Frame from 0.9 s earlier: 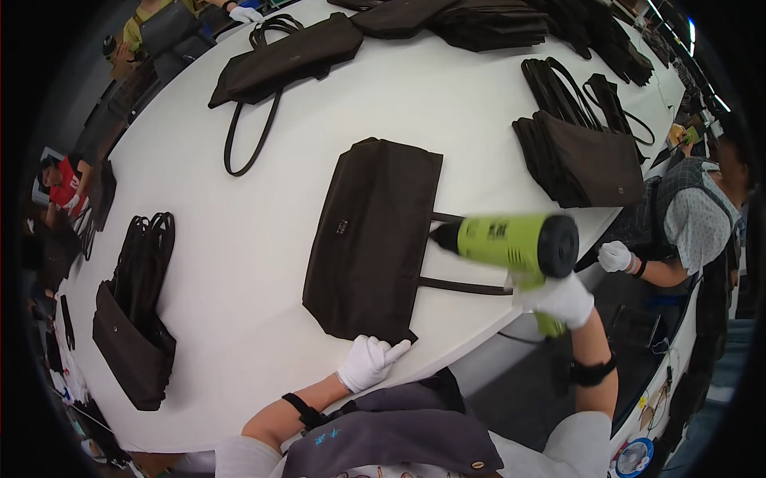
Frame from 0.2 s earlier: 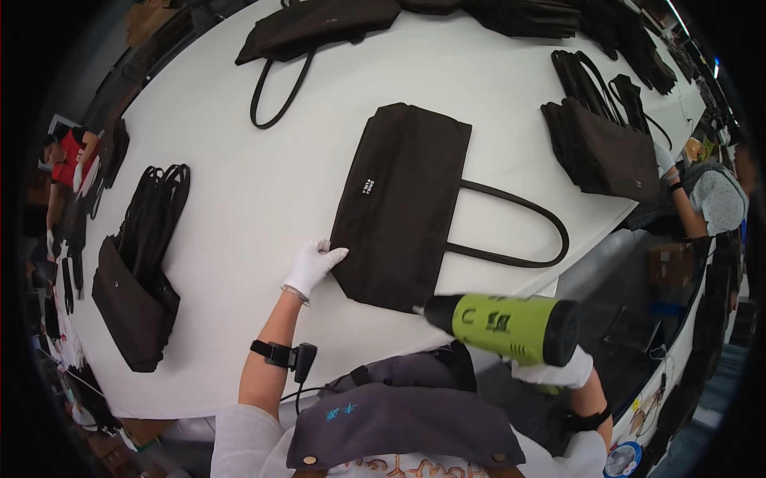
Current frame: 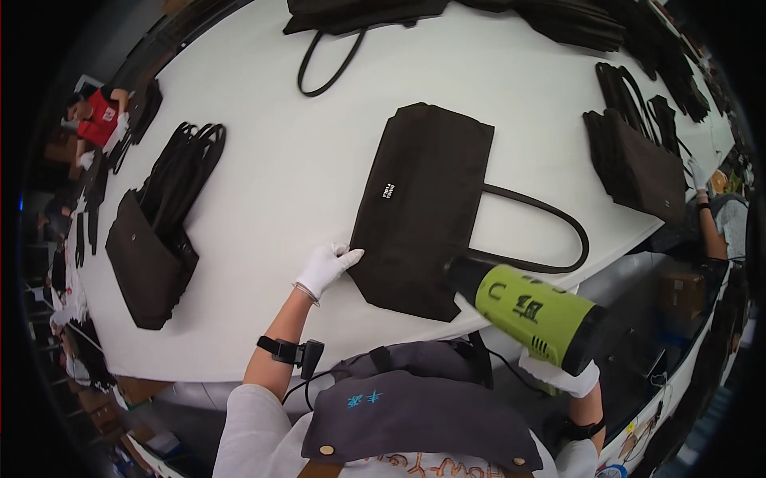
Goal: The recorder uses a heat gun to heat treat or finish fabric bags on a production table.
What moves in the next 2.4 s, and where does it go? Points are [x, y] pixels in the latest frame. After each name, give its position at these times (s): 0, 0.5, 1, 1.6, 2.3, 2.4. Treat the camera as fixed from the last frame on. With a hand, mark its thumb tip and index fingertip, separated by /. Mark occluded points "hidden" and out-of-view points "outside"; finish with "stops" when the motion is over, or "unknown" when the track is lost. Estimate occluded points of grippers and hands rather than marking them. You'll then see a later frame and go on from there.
green and black heat gun: [529, 311] [431, 280] [424, 350] [438, 329] [446, 245] [443, 243]
dark brown tote bag: [423, 209] [393, 223] [404, 223] [387, 249] stops
left hand: [362, 252]/[343, 269] [323, 274]/[332, 265] [358, 228]/[349, 236] [352, 288]/[348, 278] [356, 168]/[349, 178] [353, 167]/[346, 178]
right hand: [524, 373]/[522, 344] [442, 343]/[433, 317] [444, 397]/[435, 363] [434, 385]/[434, 353] [429, 310]/[434, 277] [428, 309]/[431, 277]

